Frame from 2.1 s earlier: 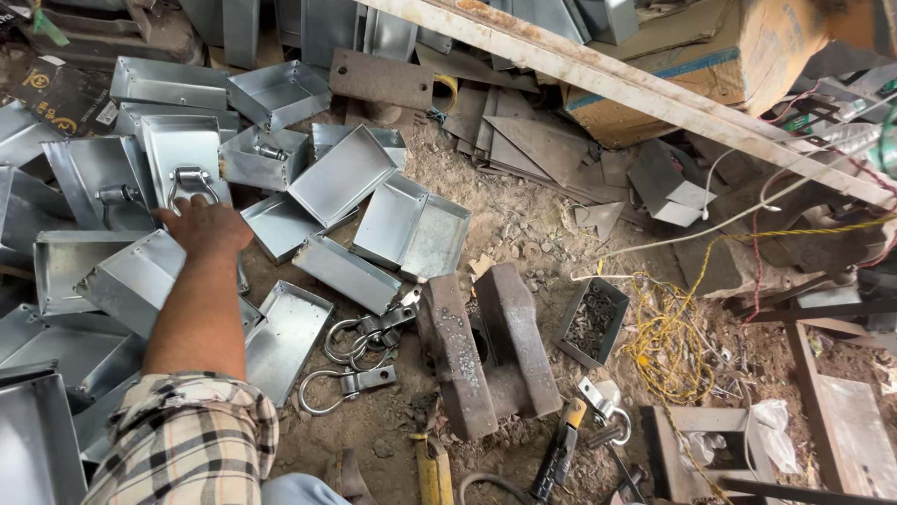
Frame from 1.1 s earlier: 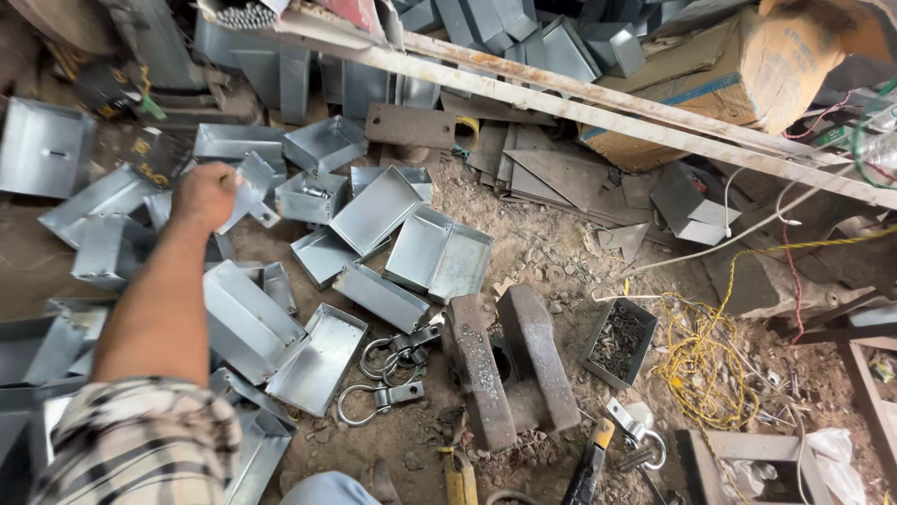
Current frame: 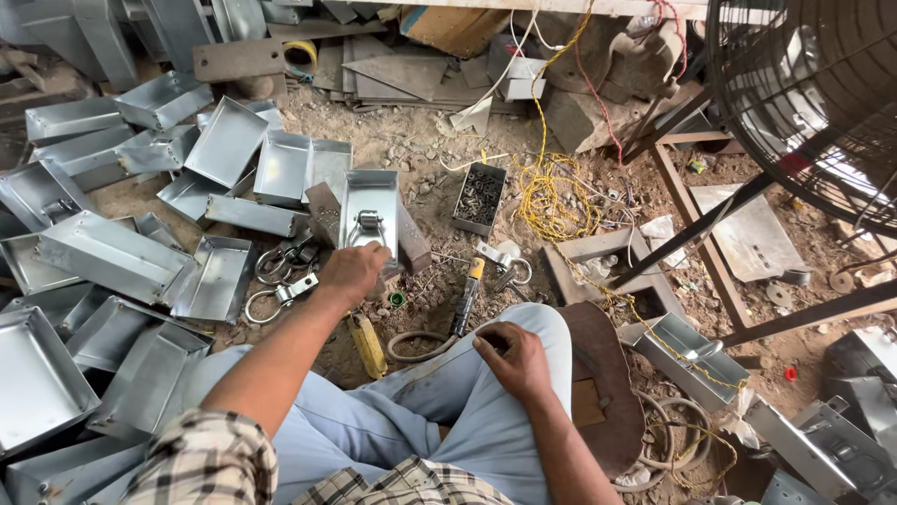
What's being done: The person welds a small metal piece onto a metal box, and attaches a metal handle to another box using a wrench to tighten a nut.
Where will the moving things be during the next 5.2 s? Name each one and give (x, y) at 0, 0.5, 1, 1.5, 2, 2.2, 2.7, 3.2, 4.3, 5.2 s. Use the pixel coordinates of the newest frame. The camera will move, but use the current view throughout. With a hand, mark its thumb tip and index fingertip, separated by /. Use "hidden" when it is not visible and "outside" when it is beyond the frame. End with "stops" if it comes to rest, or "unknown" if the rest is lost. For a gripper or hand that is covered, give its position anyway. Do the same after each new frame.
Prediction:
metal box with ring handle: (369, 217) (371, 213) (367, 219) (363, 215) (317, 234) (318, 229) (304, 225) (303, 231) (333, 267) (342, 267)
left hand: (375, 262)/(386, 259) (385, 271)/(371, 251) (377, 272)/(366, 245) (377, 261)/(360, 239) (288, 211)/(295, 249) (286, 207)/(292, 242) (273, 201)/(289, 209) (262, 194)/(278, 217) (267, 292)/(293, 278) (274, 281)/(302, 271)
right hand: (475, 341)/(481, 333) (470, 338)/(476, 330) (467, 337)/(475, 329) (468, 336)/(475, 327) (469, 337)/(476, 329) (469, 337)/(476, 328) (467, 335)/(473, 327) (467, 335)/(474, 326) (522, 284)/(527, 283) (555, 232)/(555, 223)

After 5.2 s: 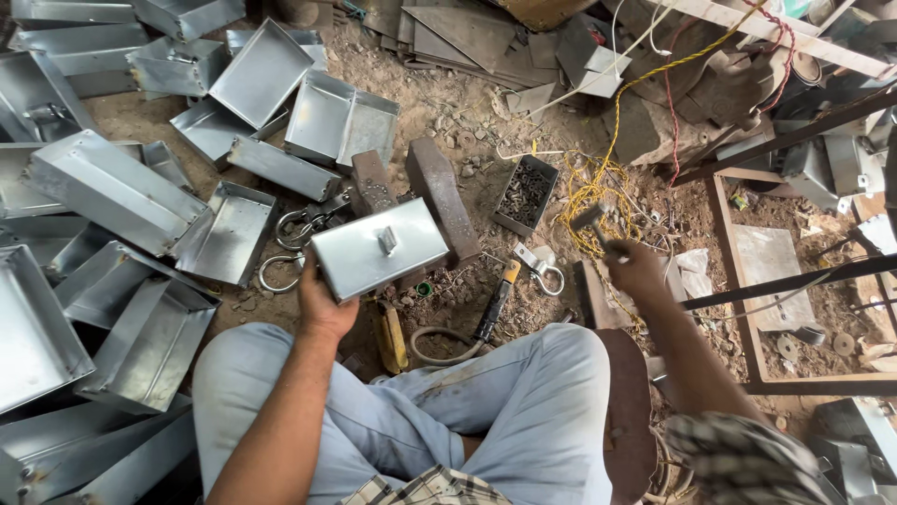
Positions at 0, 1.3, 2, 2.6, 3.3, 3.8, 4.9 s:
metal box with ring handle: (380, 248) (390, 241) stops
steel hammer: (600, 238) (418, 246) (441, 238) (436, 218) (432, 224) (482, 221) (456, 231)
left hand: (306, 250)/(335, 243) (316, 257)/(344, 247) (320, 256)/(349, 249) (322, 253)/(349, 246) (323, 258)/(348, 252) (327, 235)/(365, 225) (318, 236)/(354, 236)
right hand: (606, 257)/(606, 247) (451, 283)/(452, 260) (453, 288)/(454, 253) (455, 283)/(459, 257) (450, 280)/(454, 255) (491, 293)/(491, 250) (467, 292)/(469, 249)

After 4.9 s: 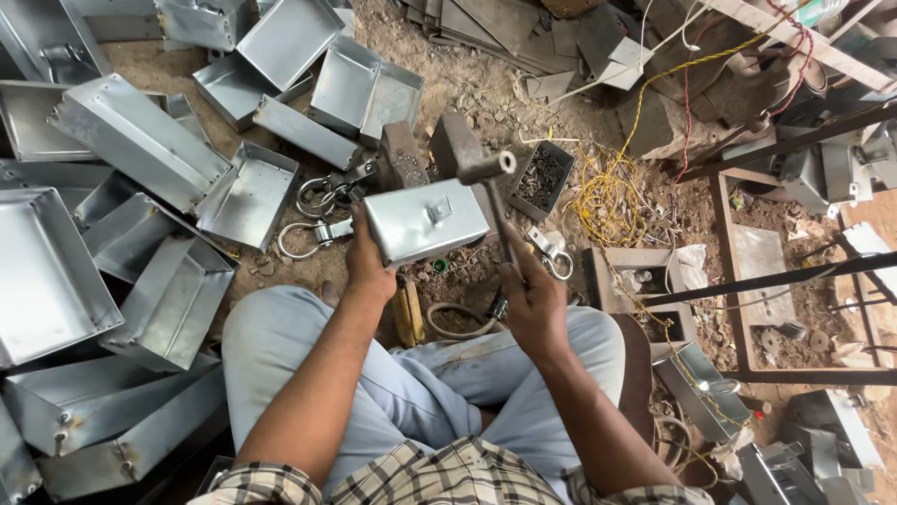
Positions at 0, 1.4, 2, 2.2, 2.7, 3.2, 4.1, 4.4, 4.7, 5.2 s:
metal box with ring handle: (425, 222) (438, 188) (444, 190) (448, 187) (447, 191) (437, 191) (430, 185) stops
steel hammer: (498, 210) (524, 278) (518, 269) (520, 240) (509, 217) (510, 214) (509, 199) (503, 195) (504, 195) (489, 210)
left hand: (353, 211)/(381, 215) (473, 252)/(439, 235) (459, 217)/(453, 213) (468, 222)/(461, 211) (455, 173)/(441, 172) (413, 156)/(406, 143) (398, 164)/(393, 133) stops
right hand: (505, 270)/(508, 229) (521, 322)/(530, 291) (493, 305)/(510, 275) (479, 276)/(508, 248) (466, 233)/(503, 217) (465, 231)/(504, 219) (498, 233)/(502, 200) (491, 233)/(490, 205) (491, 237)/(492, 202) (485, 244)/(484, 211)

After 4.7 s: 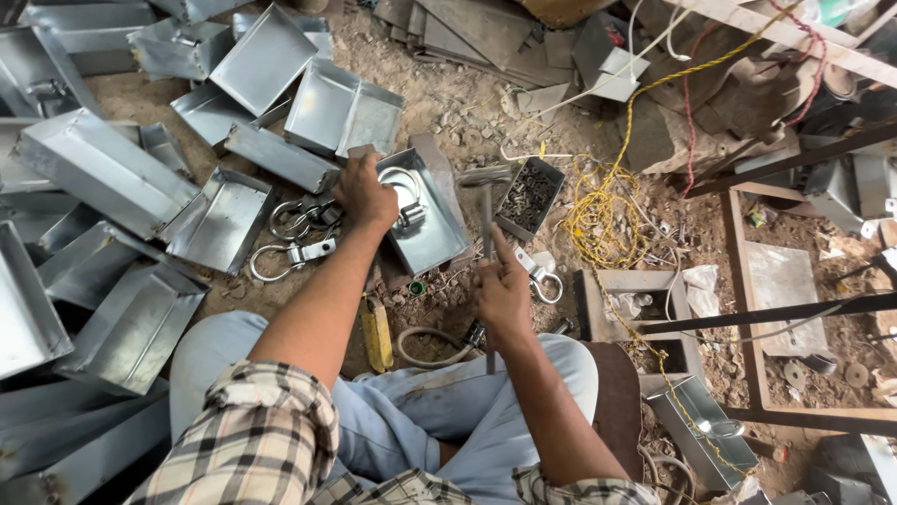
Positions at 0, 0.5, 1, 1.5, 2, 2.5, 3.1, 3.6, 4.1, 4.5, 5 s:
steel hammer: (488, 227) (472, 242) (522, 285) (481, 302) (467, 296) (469, 299) (507, 306) (407, 285) (413, 284) (435, 302) (423, 313)
left hand: (384, 187)/(380, 157) (381, 189)/(381, 159) (387, 188)/(387, 156) (397, 188)/(392, 160) (416, 216)/(394, 155) (416, 216)/(399, 151) (422, 193)/(411, 183) (417, 193)/(410, 186) (419, 187)/(408, 185) (421, 181)/(411, 179) (426, 187)/(414, 184)
right hand: (473, 271)/(476, 233) (467, 279)/(468, 243) (507, 295)/(523, 268) (462, 324)/(494, 297) (464, 326)/(460, 299) (450, 338)/(456, 310) (497, 346)/(515, 312) (421, 337)/(413, 297) (430, 335)/(430, 291) (453, 367)/(457, 322) (436, 345)/(429, 306)

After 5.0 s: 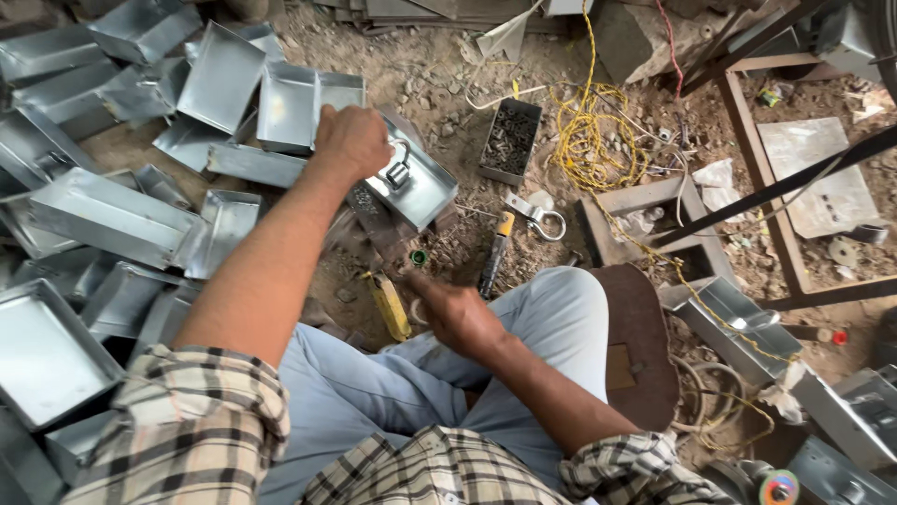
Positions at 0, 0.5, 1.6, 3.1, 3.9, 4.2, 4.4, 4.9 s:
metal box with ring handle: (402, 175) (402, 169) (395, 174) (324, 373) (422, 348) (427, 352) (418, 344) (418, 357)
steel hammer: (406, 274) (439, 289) (571, 226) (574, 211) stops
left hand: (387, 153)/(375, 154) (388, 143)/(377, 141) (349, 143)/(348, 134) (284, 369)/(231, 331) (419, 328)/(424, 306) (431, 334)/(430, 311) (419, 331)/(420, 312) (399, 337)/(400, 333)
right hand: (426, 300)/(409, 265) (481, 313)/(457, 283) (576, 250)/(580, 233) (537, 280)/(543, 264) (852, 424)/(847, 404) (737, 438)/(736, 422) (651, 443)/(647, 430) (656, 444)/(655, 439)

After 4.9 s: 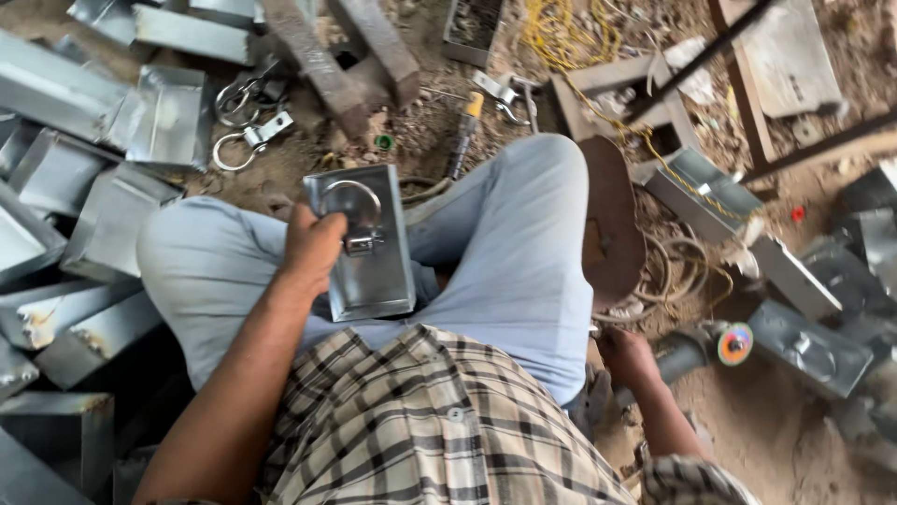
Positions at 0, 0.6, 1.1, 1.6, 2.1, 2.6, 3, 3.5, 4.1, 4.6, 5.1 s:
metal box with ring handle: (360, 241) (358, 243) (365, 240) (364, 238) (360, 234) (358, 235) (355, 233) (344, 231) (343, 224) (347, 227) (350, 227)
small steel wrench: (597, 331) (473, 232) (370, 229) (372, 243) (370, 234) (369, 235) (371, 234) (360, 231) (370, 236) stops
left hand: (339, 220)/(341, 216) (333, 223)/(332, 206) (336, 223)/(306, 185) (337, 222)/(308, 188) (332, 220)/(303, 187) (333, 220)/(305, 186) (354, 198)/(302, 188) (318, 184)/(295, 185) (304, 182)/(281, 188) (309, 183)/(291, 190) (306, 184)/(294, 191)
right hand: (604, 340)/(604, 336) (531, 213)/(553, 180) (395, 227)/(401, 221) (393, 263)/(386, 245) (388, 248)/(380, 235) (388, 307)/(368, 223) (398, 286)/(374, 225) (376, 307)/(356, 221) (420, 273)/(390, 231) (401, 262)/(396, 249) (397, 260)/(398, 255)

